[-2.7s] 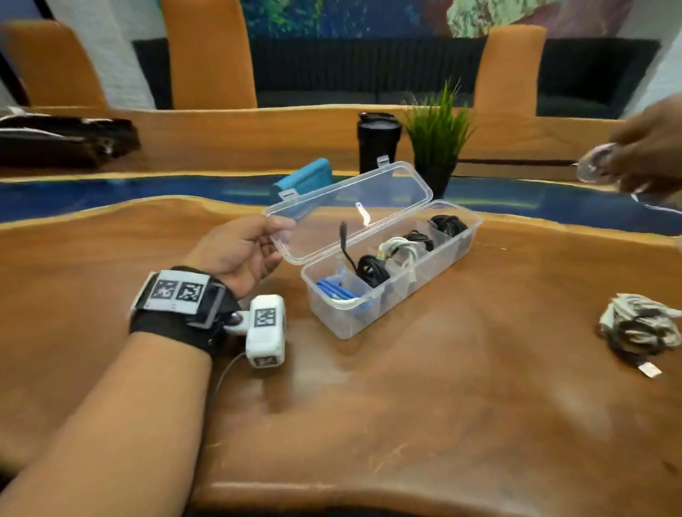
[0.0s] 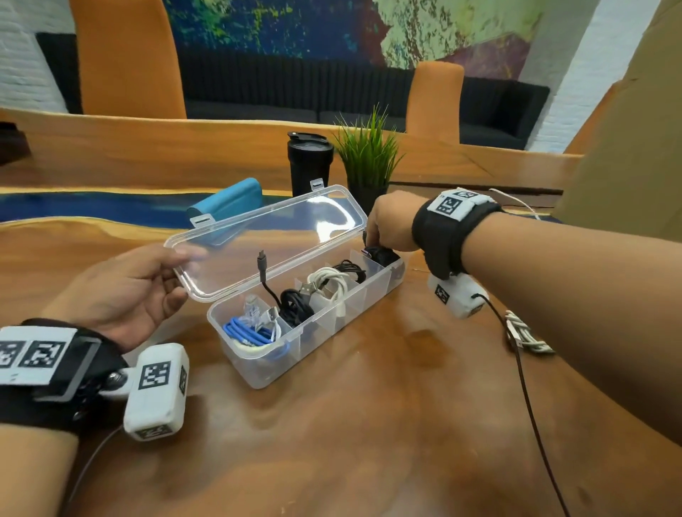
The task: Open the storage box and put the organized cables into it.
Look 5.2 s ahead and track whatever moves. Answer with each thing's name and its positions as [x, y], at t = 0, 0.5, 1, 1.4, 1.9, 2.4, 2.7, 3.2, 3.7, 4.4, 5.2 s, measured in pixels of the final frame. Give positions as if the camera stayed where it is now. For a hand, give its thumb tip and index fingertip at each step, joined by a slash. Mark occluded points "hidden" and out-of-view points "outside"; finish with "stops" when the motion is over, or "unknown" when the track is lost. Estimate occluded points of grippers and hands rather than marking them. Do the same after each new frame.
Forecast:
clear plastic storage box: [309, 309] [311, 310] [312, 310] [321, 308] [305, 319] [315, 309] [308, 308] [317, 307] [314, 313] [323, 316] [363, 329]
coiled black cable: [380, 254] [395, 262] stops
coiled white cable: [518, 323] [518, 323] [498, 294] [385, 218] [308, 288] [333, 285] stops
coiled off-white cable: [533, 341] [533, 341] [533, 341] [533, 341] [533, 341] [533, 341] [543, 336] [443, 237] [359, 267] [401, 330] [401, 330]
right hand: [381, 240]/[370, 247] [511, 255]/[498, 251] [513, 296]/[513, 297] [403, 207]/[392, 216] [312, 288]/[306, 282] [401, 231]/[391, 234] [551, 370]/[521, 325] [454, 232]/[437, 216] [369, 271]/[370, 256] [435, 264]/[427, 258] [452, 309]/[432, 252]

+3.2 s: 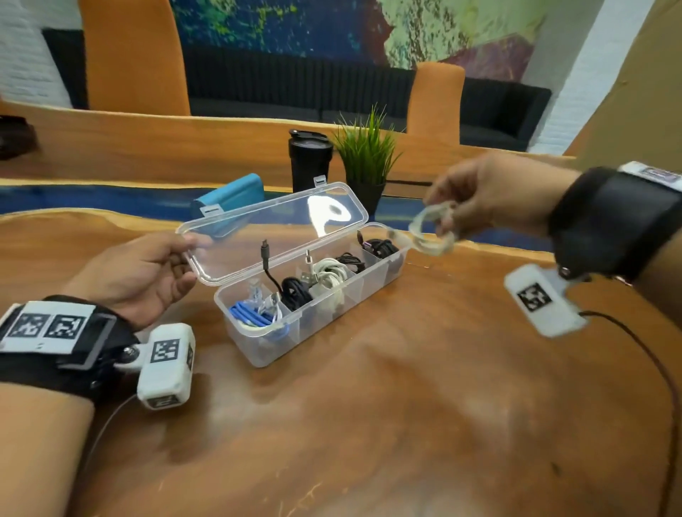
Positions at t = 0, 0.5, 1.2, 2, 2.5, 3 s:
clear plastic storage box: [314, 296] [311, 301] [320, 304] [356, 314] stops
coiled off-white cable: [432, 229] [355, 258] [393, 318] stops
left hand: [195, 235]/[214, 238] [197, 236]/[214, 238] [209, 216]/[221, 215] [241, 315]/[261, 237] [258, 345]/[272, 308] [281, 320]/[275, 300]
right hand: [444, 225]/[428, 210] [364, 263]/[365, 249] [427, 257]/[420, 252] [440, 297]/[423, 245] [462, 379]/[413, 281] [442, 333]/[424, 293]

